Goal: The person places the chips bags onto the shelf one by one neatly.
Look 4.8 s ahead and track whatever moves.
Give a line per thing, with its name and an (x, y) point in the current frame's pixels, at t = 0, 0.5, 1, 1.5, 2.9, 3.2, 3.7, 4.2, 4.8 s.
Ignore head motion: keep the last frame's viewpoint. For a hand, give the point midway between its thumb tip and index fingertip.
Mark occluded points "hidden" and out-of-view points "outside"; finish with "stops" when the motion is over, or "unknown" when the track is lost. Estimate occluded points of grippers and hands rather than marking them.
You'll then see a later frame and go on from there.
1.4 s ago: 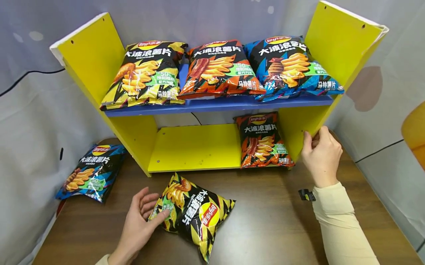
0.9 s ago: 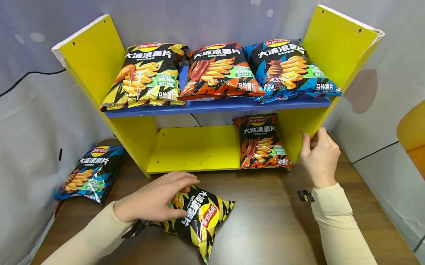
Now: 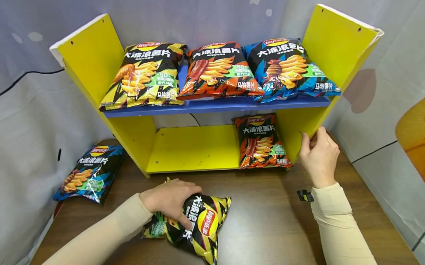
yellow and black chips bag: (189, 217) (189, 221) (196, 173) (210, 143) (215, 144) stops
left hand: (199, 207) (201, 206) (193, 158) (200, 131) (183, 152) (135, 155) (86, 154) (89, 160) (83, 164)

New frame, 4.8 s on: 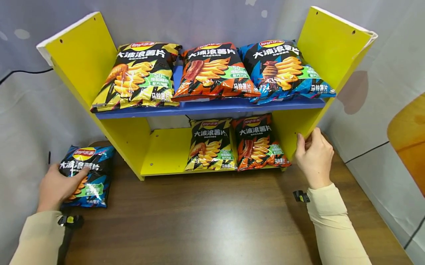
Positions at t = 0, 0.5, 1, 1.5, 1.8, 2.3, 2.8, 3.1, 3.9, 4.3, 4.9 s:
blue and black chips bag: (82, 176) (70, 183) (120, 208) (192, 222) (204, 224) (206, 226) (206, 226) (207, 228) (167, 163) (164, 146) (165, 147)
left hand: (74, 167) (59, 176) (112, 193) (193, 203) (211, 203) (217, 206) (200, 211) (203, 215) (159, 155) (158, 138) (166, 136)

